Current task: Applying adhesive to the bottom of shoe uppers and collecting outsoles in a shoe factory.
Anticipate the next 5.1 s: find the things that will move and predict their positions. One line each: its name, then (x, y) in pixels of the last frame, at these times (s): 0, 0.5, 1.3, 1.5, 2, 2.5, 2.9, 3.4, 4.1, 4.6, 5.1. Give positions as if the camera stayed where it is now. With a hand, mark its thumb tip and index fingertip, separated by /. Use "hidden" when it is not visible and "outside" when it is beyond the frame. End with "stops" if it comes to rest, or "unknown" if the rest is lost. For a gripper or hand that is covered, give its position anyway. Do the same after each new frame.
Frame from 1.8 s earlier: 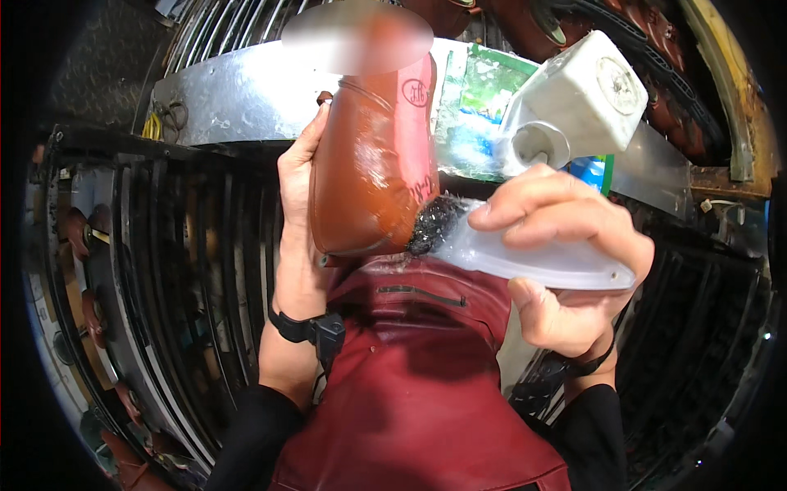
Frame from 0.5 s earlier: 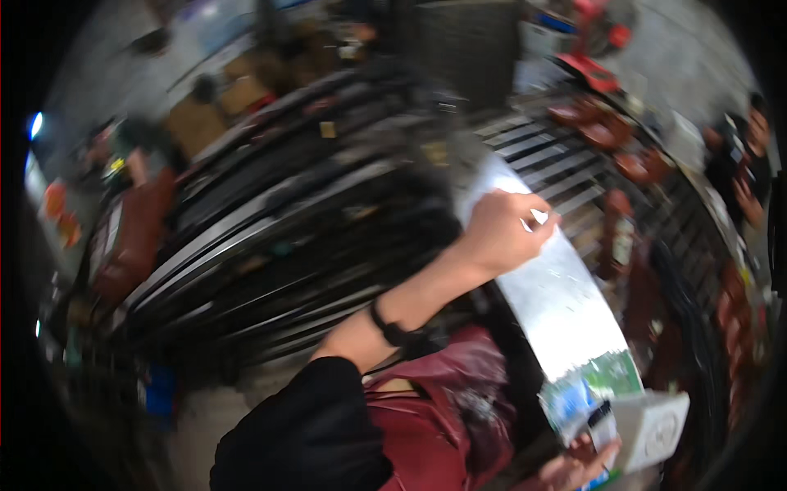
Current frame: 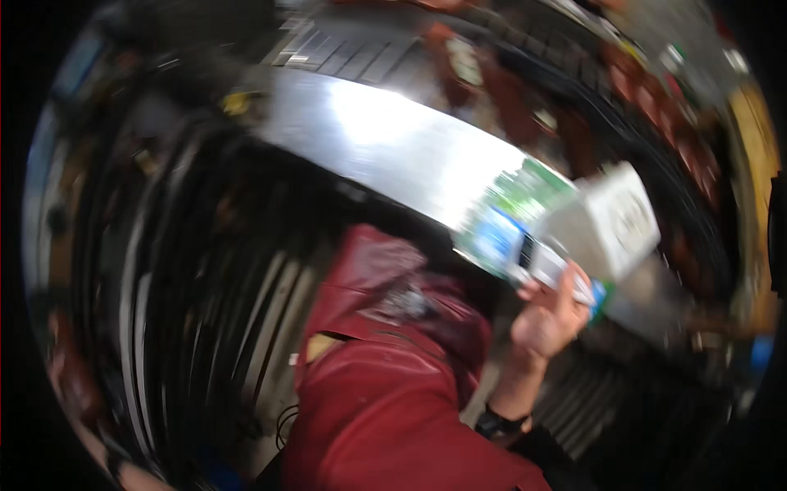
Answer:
white glue brush with black bristles: (553, 268) (546, 281) (489, 188) (487, 202) (451, 325) (500, 293) (504, 265) (535, 208) (555, 281) (546, 263) (443, 351)
brown leather shoe upper: (74, 372) (198, 190) (401, 222) (398, 229) (404, 234) (418, 232) (430, 220) (448, 148) (439, 225) (444, 253) (424, 234)
left hand: (101, 413)/(79, 394) (198, 240)/(195, 225) (383, 231)/(386, 214) (386, 228)/(390, 211) (401, 225)/(404, 193) (413, 212)/(419, 169) (422, 204)/(432, 154) (429, 174)/(448, 129) (394, 248)/(403, 207) (391, 252)/(417, 226) (395, 207)/(415, 199)
right hand: (576, 271)/(572, 262) (547, 271)/(555, 269) (491, 181)/(484, 184) (491, 191)/(484, 196) (442, 335)/(445, 315) (526, 298)/(515, 288) (521, 273)/(519, 258) (521, 225)/(533, 197) (551, 270)/(555, 271) (567, 265)/(557, 262) (432, 351)/(438, 343)

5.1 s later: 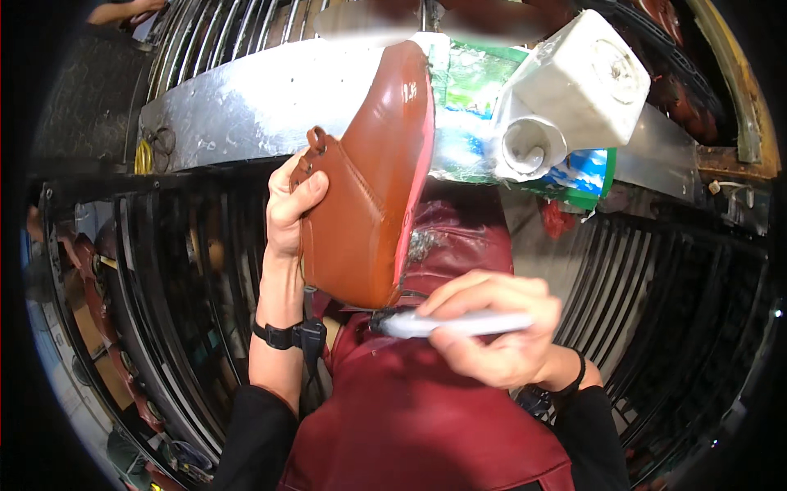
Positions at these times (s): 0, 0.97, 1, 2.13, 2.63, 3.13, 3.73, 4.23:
white glue brush with black bristles: (450, 323) (475, 127) (472, 138) (530, 117) (573, 183) (539, 175) (420, 101) (428, 227)
brown leather shoe upper: (366, 184) (362, 161) (356, 156) outside stops
brown leather shoe upper: hidden hidden hidden outside (202, 439) (282, 236) (348, 200) (350, 204)
left hand: (318, 173)/(339, 148) (299, 134)/(335, 112) (297, 131)/(331, 109) unknown
right hand: (437, 329)/(439, 316) (502, 120)/(492, 117) (499, 120)/(490, 128) (569, 117)/(542, 102) (581, 175)/(578, 166) (561, 162)/(549, 166) (423, 91)/(418, 97) (430, 229)/(425, 224)

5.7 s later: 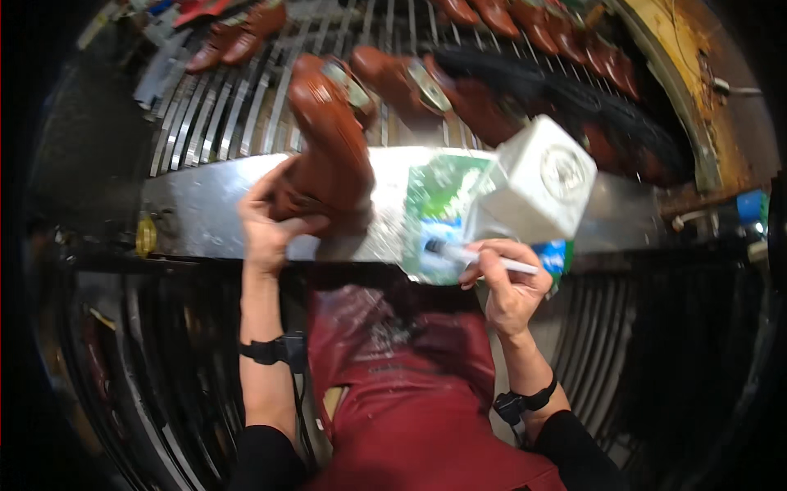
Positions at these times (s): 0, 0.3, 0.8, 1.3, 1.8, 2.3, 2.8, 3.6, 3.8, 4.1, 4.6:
white glue brush with black bristles: (477, 257) (503, 257) (482, 266) (440, 387) (465, 375) (435, 258) (476, 259) (447, 279) (481, 281) (516, 262) (478, 273)
brown leather shoe upper: (326, 153) (349, 259) (382, 308) (358, 284) (357, 282) (360, 276) (278, 97) (315, 101) stops
brown leather shoe upper: hidden hidden hidden hidden hidden hidden hidden hidden hidden (129, 467) (343, 305)
left hand: (319, 227)/(296, 166) (317, 298)/(310, 251) (343, 332)/(352, 288) (322, 279)/(333, 251) (313, 266)/(336, 249) (322, 263)/(338, 248) (274, 80)/(256, 80) unknown
right hand: (487, 256)/(482, 248) (504, 253)/(505, 250) (518, 255)/(501, 260) (445, 380)/(443, 367) (459, 391)/(462, 367) (470, 238)/(458, 243) (505, 248)/(490, 258) (461, 265)/(450, 263) (496, 272)/(488, 266) (509, 258)/(516, 251) (496, 256)/(482, 261)

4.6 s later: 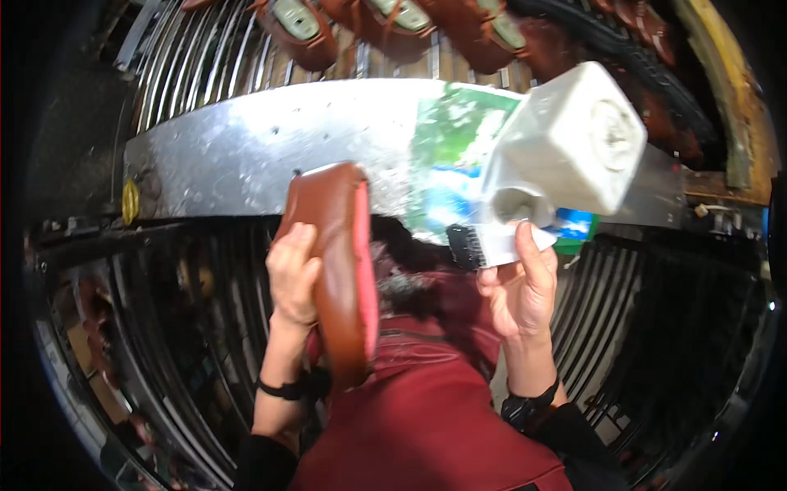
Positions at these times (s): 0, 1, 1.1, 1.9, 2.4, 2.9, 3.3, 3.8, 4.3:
white glue brush with black bristles: (497, 243) (413, 395) (412, 399) (488, 334) (533, 230) (525, 236) (467, 315) (442, 352) (484, 390)
brown leather shoe upper: (334, 270) (336, 275) (336, 277) (350, 217) (287, 133) (375, 274) (367, 285) (348, 267) (350, 252)
left hand: (318, 266)/(313, 253) (325, 264)/(312, 245) (329, 261)/(314, 242) (330, 220)/(307, 139) (287, 216)/(257, 146) (336, 317)/(332, 262) (316, 307)/(332, 254) (297, 253)/(313, 225) (295, 238)/(322, 213)
right hand: (521, 225)/(503, 228) (408, 404)/(411, 396) (412, 404)/(415, 395) (479, 371)/(490, 320) (540, 229)/(533, 220) (560, 221)/(540, 226) (485, 317)/(473, 311) (449, 359)/(447, 348) (466, 417)/(465, 379)

